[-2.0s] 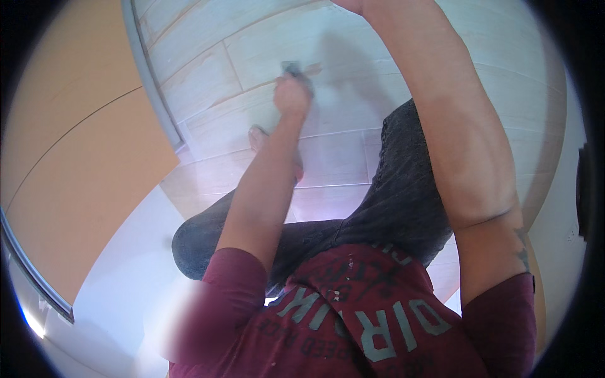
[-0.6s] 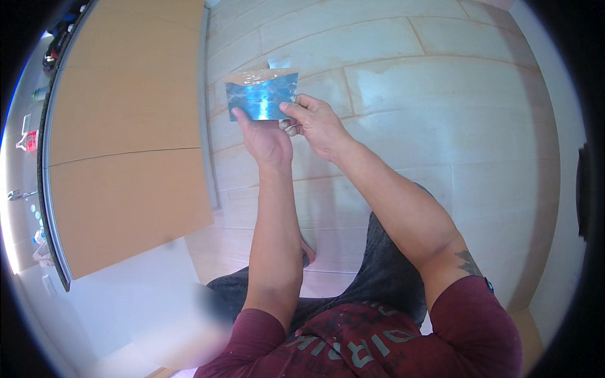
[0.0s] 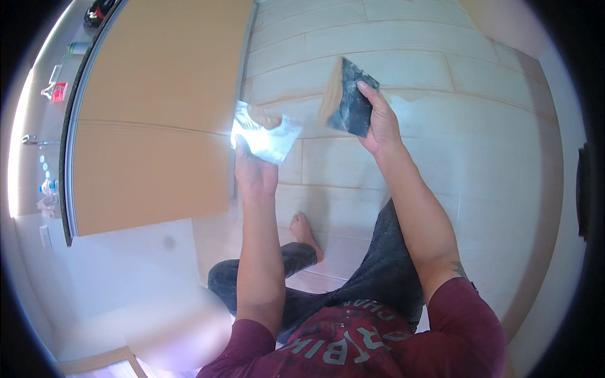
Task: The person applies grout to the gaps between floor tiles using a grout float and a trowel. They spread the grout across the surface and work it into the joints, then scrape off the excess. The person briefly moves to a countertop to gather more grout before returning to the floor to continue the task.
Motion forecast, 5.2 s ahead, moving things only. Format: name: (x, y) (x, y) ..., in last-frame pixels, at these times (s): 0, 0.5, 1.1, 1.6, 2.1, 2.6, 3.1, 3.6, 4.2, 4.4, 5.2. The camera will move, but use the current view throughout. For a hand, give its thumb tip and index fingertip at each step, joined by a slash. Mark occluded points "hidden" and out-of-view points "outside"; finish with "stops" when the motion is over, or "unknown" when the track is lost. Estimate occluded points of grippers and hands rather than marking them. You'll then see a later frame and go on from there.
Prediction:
dark blue grout spreader: (349, 98) (327, 89) (288, 151) (312, 139) (310, 144) (372, 185) (391, 194) (415, 187) (363, 200) (396, 200) (432, 187)
silver metal scraper blade: (266, 132) (262, 80) (264, 154) (219, 187) (218, 130) (424, 156) (439, 237) (442, 236) (434, 234) (433, 231) (462, 235)
left hand: (234, 135)/(244, 118) (231, 93)/(240, 63) (227, 144)/(251, 132) (188, 166)/(212, 155) (191, 105)/(207, 98) (411, 126)/(424, 129) (448, 205)/(456, 217) (447, 207)/(450, 219) (438, 207)/(449, 212) (439, 198)/(457, 208) (470, 207)/(480, 220)
right hand: (361, 82)/(354, 80) (346, 66)/(341, 68) (294, 188)/(259, 163) (344, 145)/(293, 147) (336, 149)/(298, 149) (369, 199)/(369, 183) (391, 203)/(386, 186) (421, 201)/(420, 185) (367, 209)/(364, 198) (402, 213)/(398, 193) (441, 198)/(437, 180)

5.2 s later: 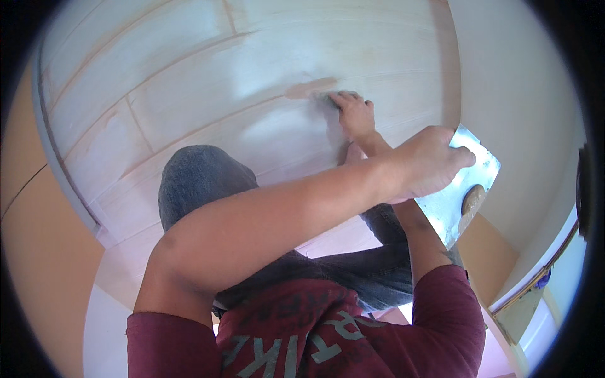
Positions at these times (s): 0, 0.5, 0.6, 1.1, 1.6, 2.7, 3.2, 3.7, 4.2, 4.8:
dark blue grout spreader: (331, 99) (289, 118) (290, 119) (330, 94) (233, 151) (386, 94) (389, 81) (383, 99) (390, 95) (385, 91)
silver metal scraper blade: (458, 185) (456, 186) (455, 187) (455, 186) (447, 186) (305, 41) (333, 58) (329, 59) (337, 56) (340, 60)
left hand: (470, 159)/(469, 163) (469, 159)/(468, 165) (468, 160)/(469, 166) (466, 159)/(473, 163) (459, 159)/(461, 155) (291, 14)/(299, 15) (330, 31)/(328, 34) (323, 33)/(319, 37) (334, 33)/(328, 37) (339, 39)/(332, 42)
right hand: (346, 109)/(334, 90) (297, 131)/(286, 115) (298, 126)/(284, 109) (331, 107)/(328, 90) (234, 168)/(232, 155) (391, 106)/(386, 88) (392, 91)/(393, 81) (387, 111)/(380, 94) (397, 104)/(391, 91) (391, 102)/(386, 94)

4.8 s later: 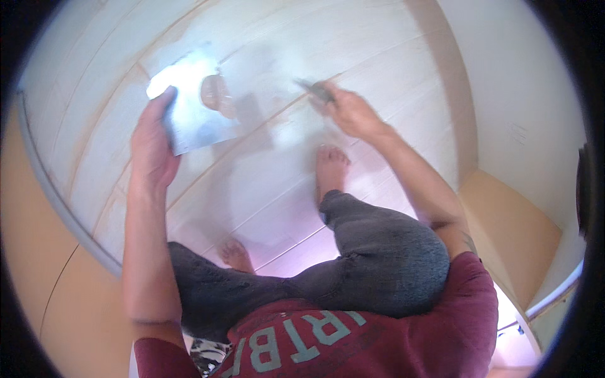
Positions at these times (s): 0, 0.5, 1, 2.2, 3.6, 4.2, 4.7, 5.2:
dark blue grout spreader: (315, 91) (283, 104) (358, 81) (363, 58) (392, 48) (387, 37) (370, 25) (380, 10)
silver metal scraper blade: (194, 102) (224, 101) (215, 106) (216, 111) stops
left hand: (167, 88)/(181, 85) (214, 77)/(220, 78) (202, 89)/(214, 97) (204, 92)/(211, 104) stops
right hand: (326, 103)/(320, 93) (304, 117)/(271, 114) (369, 98)/(351, 81) (375, 71)/(367, 57) (404, 57)/(394, 47) (393, 49)/(395, 40) (377, 33)/(377, 31) (384, 13)/(384, 9)

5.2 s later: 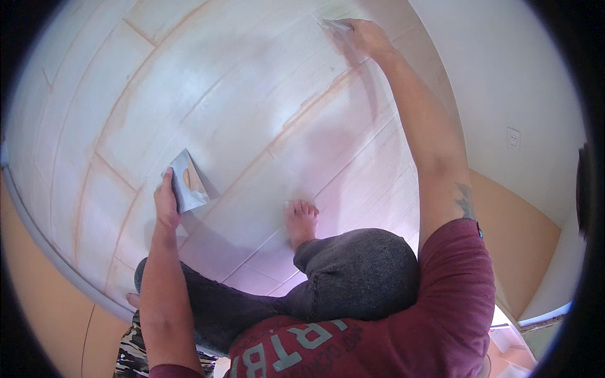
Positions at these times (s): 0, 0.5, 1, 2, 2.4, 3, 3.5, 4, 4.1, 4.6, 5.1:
dark blue grout spreader: (337, 26) (348, 69) (356, 64) (351, 49) (304, 27) (330, 43) (325, 26) (316, 27) (313, 42) (302, 35) (334, 12)
silver metal scraper blade: (186, 181) (188, 180) (188, 178) (193, 174) (198, 174) (194, 181) (196, 180) (197, 179) (199, 177) (201, 176) (203, 174)
left hand: (168, 170)/(181, 175) (170, 167)/(182, 177) (170, 166)/(181, 174) (173, 161)/(185, 172) (180, 167)/(186, 174) (173, 168)/(187, 180) (176, 170)/(188, 177) (178, 168)/(189, 174) (177, 166)/(187, 172) (180, 163)/(192, 171) (182, 161)/(193, 170)
right hand: (341, 29)/(342, 23) (361, 77)/(353, 70) (359, 73)/(358, 69) (357, 61)/(357, 52) (306, 35)/(315, 34) (342, 47)/(332, 40) (337, 40)/(319, 24) (331, 36)/(318, 26) (332, 45)/(316, 33) (320, 51)/(298, 32) (333, 11)/(336, 8)

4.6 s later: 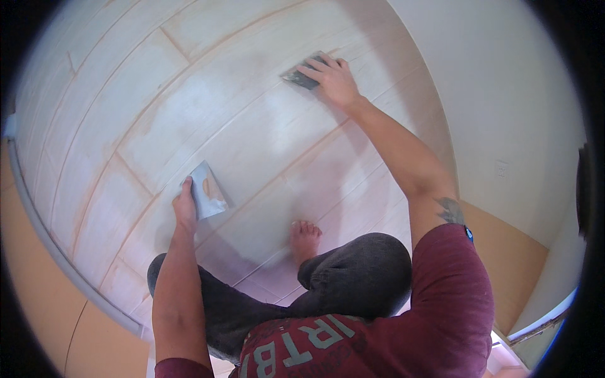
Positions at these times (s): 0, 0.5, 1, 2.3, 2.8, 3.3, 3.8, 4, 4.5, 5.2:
dark blue grout spreader: (305, 72) (335, 51) (251, 115) (212, 201) (262, 154) (315, 113) (249, 127) (204, 218) (281, 103) (206, 212)
silver metal scraper blade: (205, 192) (207, 190) (214, 181) (153, 211) (236, 175) (179, 210) (169, 211) (198, 204) (175, 212) (201, 205)
left hand: (188, 178)/(197, 187) (190, 177)/(198, 186) (195, 170)/(201, 177) (133, 222)/(134, 205) (227, 205)/(226, 189) (164, 211)/(173, 208) (156, 209)/(163, 203) (188, 201)/(197, 194) (163, 207)/(167, 203) (187, 204)/(193, 201)
right hand: (320, 87)/(302, 69) (335, 50)/(338, 46) (263, 120)/(265, 118) (207, 211)/(231, 200) (266, 140)/(251, 137) (311, 119)/(318, 112) (251, 141)/(256, 129) (216, 221)/(191, 220) (280, 109)/(283, 95) (216, 213)/(192, 210)

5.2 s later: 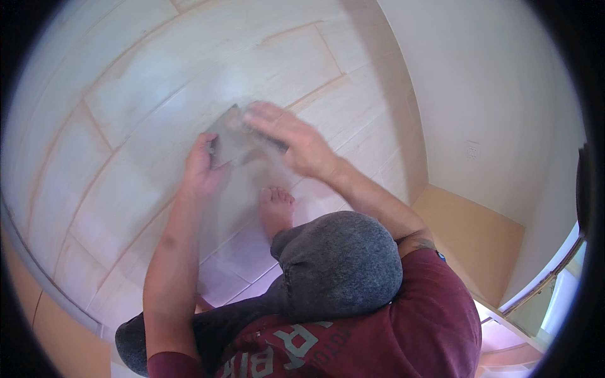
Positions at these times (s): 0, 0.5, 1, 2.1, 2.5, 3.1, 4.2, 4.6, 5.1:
dark blue grout spreader: (266, 133) (350, 74) (296, 118) (252, 51) (236, 71) (287, 31) (210, 97) (211, 94) (217, 74)
silver metal scraper blade: (229, 138) (177, 111) (199, 92) (190, 325) (143, 302) (124, 282) hidden hidden hidden
left hand: (209, 131)/(216, 131) (156, 105)/(171, 100) (160, 93)/(179, 80) (183, 333)/(184, 307) (141, 320)/(138, 293) (122, 307)/(116, 282) (133, 322)/(124, 295) (126, 320)/(118, 293) (122, 320)/(116, 296)
right hand: (276, 141)/(250, 121) (361, 84)/(349, 69) (304, 118)/(292, 116) (275, 59)/(255, 45) (255, 78)/(235, 63) (281, 40)/(296, 39) (227, 106)/(212, 87) (227, 102)/(219, 87) (224, 80)/(231, 76)

